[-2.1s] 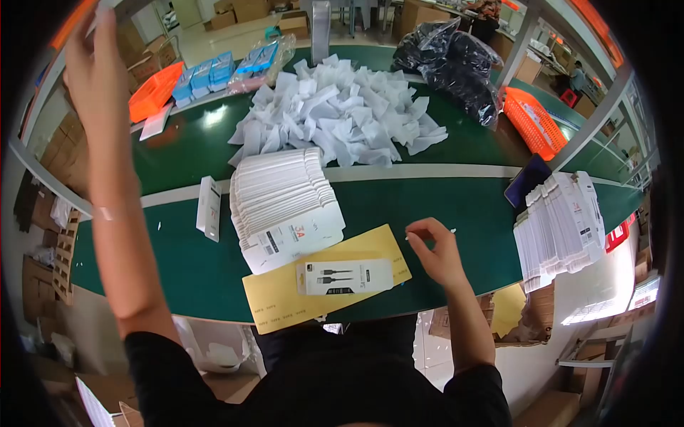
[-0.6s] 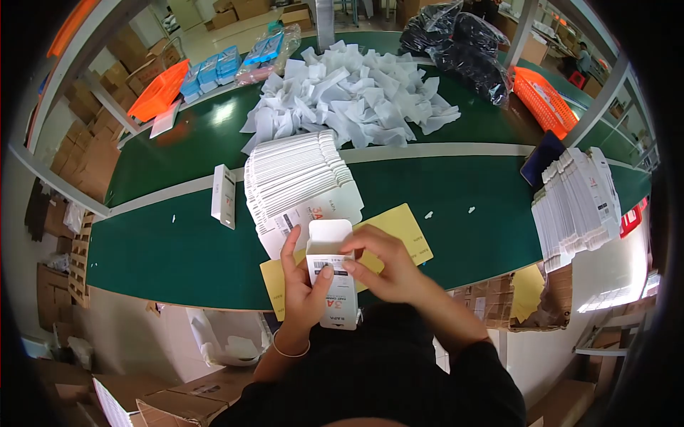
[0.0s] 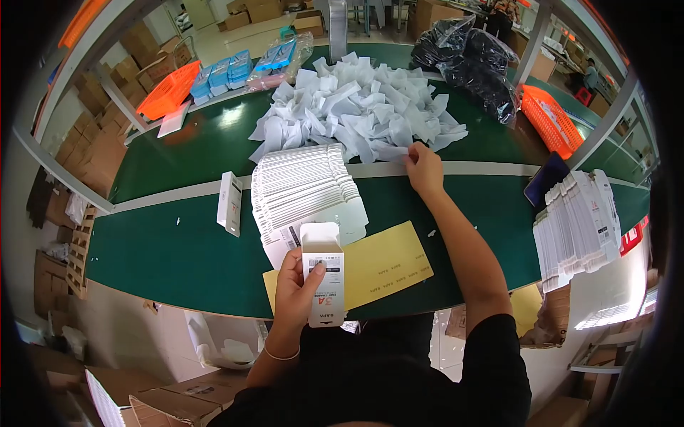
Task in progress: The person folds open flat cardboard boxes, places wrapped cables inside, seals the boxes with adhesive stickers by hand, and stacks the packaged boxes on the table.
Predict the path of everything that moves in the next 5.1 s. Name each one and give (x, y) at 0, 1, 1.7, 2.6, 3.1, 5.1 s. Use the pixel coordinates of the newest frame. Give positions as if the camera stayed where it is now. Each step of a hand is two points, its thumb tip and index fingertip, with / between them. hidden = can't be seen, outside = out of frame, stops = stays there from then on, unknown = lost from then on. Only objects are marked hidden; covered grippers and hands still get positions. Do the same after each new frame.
white printed cable box: (324, 280) (339, 278) (345, 291) (343, 297) (347, 307) (338, 300)
cable in translucent white sleeve: (404, 156) (391, 199) (344, 247) hidden hidden hidden
left hand: (322, 268)/(316, 250) (340, 265)/(330, 245) (348, 281)/(338, 253) (324, 263)/(316, 255) (343, 272)/(337, 268) (340, 279)/(333, 261)
right hand: (406, 162)/(410, 151) (423, 188)/(424, 174) (357, 244)/(360, 236) (345, 269)/(347, 262) (356, 276)/(356, 266) (386, 265)/(387, 263)

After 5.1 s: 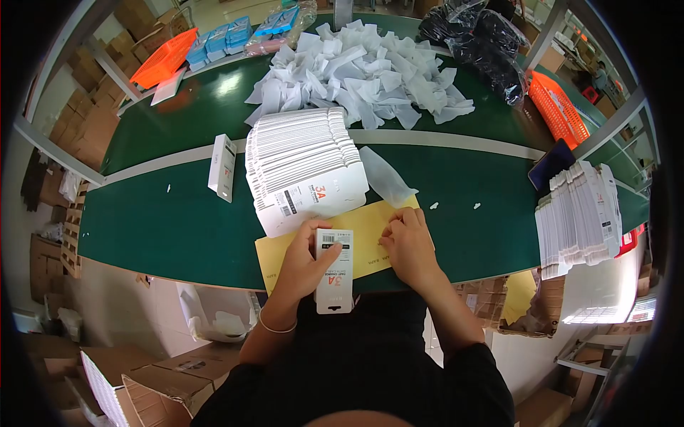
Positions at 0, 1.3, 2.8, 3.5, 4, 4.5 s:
white printed cable box: (335, 271) (337, 284) (219, 217) (219, 212) (212, 213) (212, 213)
left hand: (338, 249)/(330, 229) (345, 263)/(337, 238) (212, 246)/(207, 215) (217, 188)/(202, 178) (233, 224)/(219, 187) (340, 340)/(348, 310)
right hand: (386, 236)/(388, 233) (344, 246)/(350, 230) (447, 325)/(449, 333) (447, 354)/(451, 363) (454, 367)/(459, 370) (395, 323)/(398, 319)

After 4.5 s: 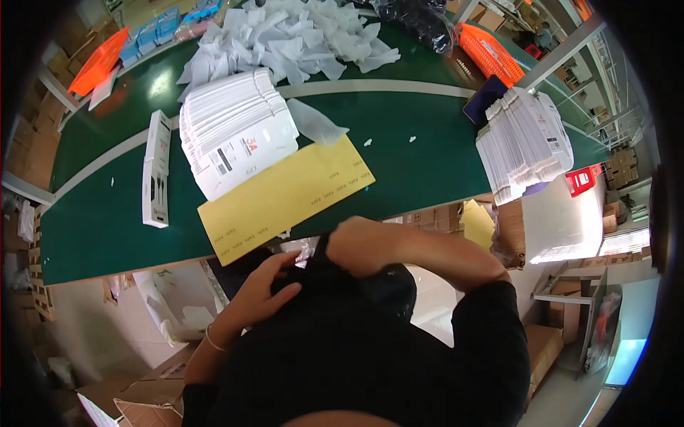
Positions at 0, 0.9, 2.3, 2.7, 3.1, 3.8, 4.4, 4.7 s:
black power bank: hidden hidden hidden (378, 293) (378, 293) (378, 293) (370, 298) (366, 301)
left hand: (298, 288)/(299, 255) (281, 286)/(293, 272) (366, 306)/(375, 304) (345, 320)/(357, 323) (338, 313)/(349, 315) (319, 292)/(320, 292) (357, 308)/(356, 304) (339, 312)/(331, 304)
right hand: (350, 261)/(353, 257) (417, 302)/(416, 302) (400, 292)/(399, 275) (406, 289)/(402, 275) (398, 288)/(399, 278) (364, 307)/(372, 291) (367, 297)/(376, 286) (368, 311)/(377, 295)

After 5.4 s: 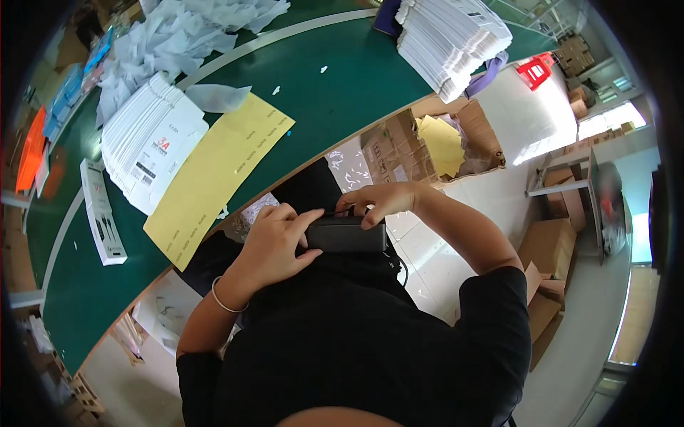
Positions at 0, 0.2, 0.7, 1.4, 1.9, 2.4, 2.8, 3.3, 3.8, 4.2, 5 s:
black power bank: (345, 236) (342, 230) (340, 208) (342, 201) (338, 202) (336, 199) (336, 199) (336, 199) (335, 199) (331, 221) hidden
left hand: (316, 251)/(316, 227) (314, 237)/(315, 210) (317, 236)/(314, 212) (310, 238)/(307, 205) (307, 242)/(303, 204) (305, 233)/(304, 206) (303, 231)/(304, 206) (302, 235)/(303, 207) (301, 235)/(303, 207) (300, 234)/(300, 202) (293, 231)/(290, 202)
right hand: (363, 225)/(348, 219) (366, 219)/(349, 222) (350, 184)/(342, 198) (342, 166)/(338, 186) (340, 166)/(330, 189) (339, 164)/(329, 190) (338, 165)/(328, 192) (337, 164)/(327, 192) (337, 165)/(327, 191) (344, 210)/(343, 213) (345, 249)/(343, 231)

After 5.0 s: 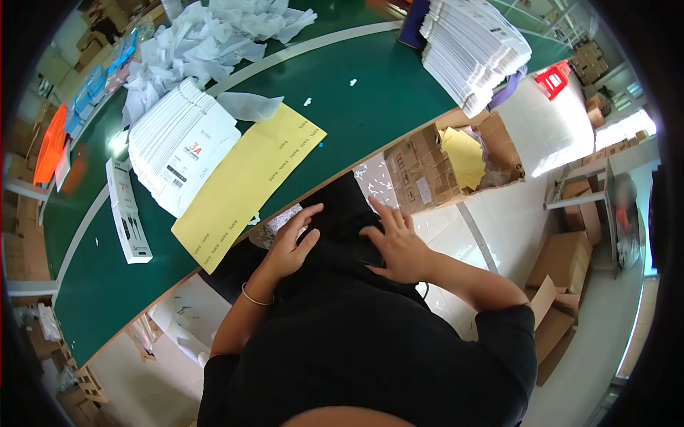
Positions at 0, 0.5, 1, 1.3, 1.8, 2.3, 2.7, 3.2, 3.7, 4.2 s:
left hand: (322, 239)/(320, 211) (308, 253)/(300, 240) (308, 243)/(305, 235) (323, 251)/(323, 245) (301, 258)/(296, 260) (337, 237)/(337, 228) (341, 236)/(341, 230) (341, 234)/(340, 233) (360, 228)/(358, 229) (372, 232)/(373, 218)
right hand: (372, 258)/(371, 241) (324, 235)/(313, 236) (345, 227)/(344, 229) (345, 234)/(344, 235) (385, 234)/(381, 236) (379, 238)/(379, 239) (360, 233)/(364, 231) (418, 245)/(421, 242) (431, 230)/(438, 226) (282, 120)/(282, 114)

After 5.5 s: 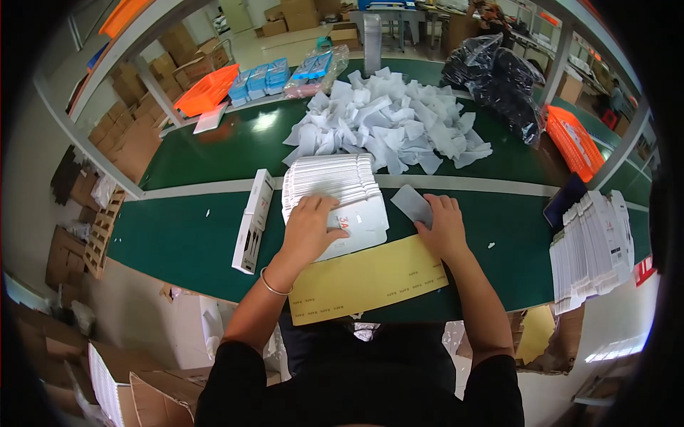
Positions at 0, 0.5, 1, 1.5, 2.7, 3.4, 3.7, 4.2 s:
white printed cable box: (342, 228) (379, 279) (372, 299) (375, 295) (362, 305) (366, 303) (356, 285) (317, 250)
left hand: (339, 223)/(336, 207) (360, 297)/(360, 278) (376, 315)/(377, 284) (379, 308)/(369, 277) (366, 289)/(365, 261) (374, 292)/(372, 274) (344, 283)/(339, 251) (326, 274)/(322, 251)
right hand: (421, 222)/(425, 198) (401, 263)/(400, 251) (394, 278)/(392, 264) (389, 292)/(385, 286) (377, 281)/(372, 275) (373, 280)/(378, 281) (418, 316)/(415, 322) (433, 227)/(431, 215)

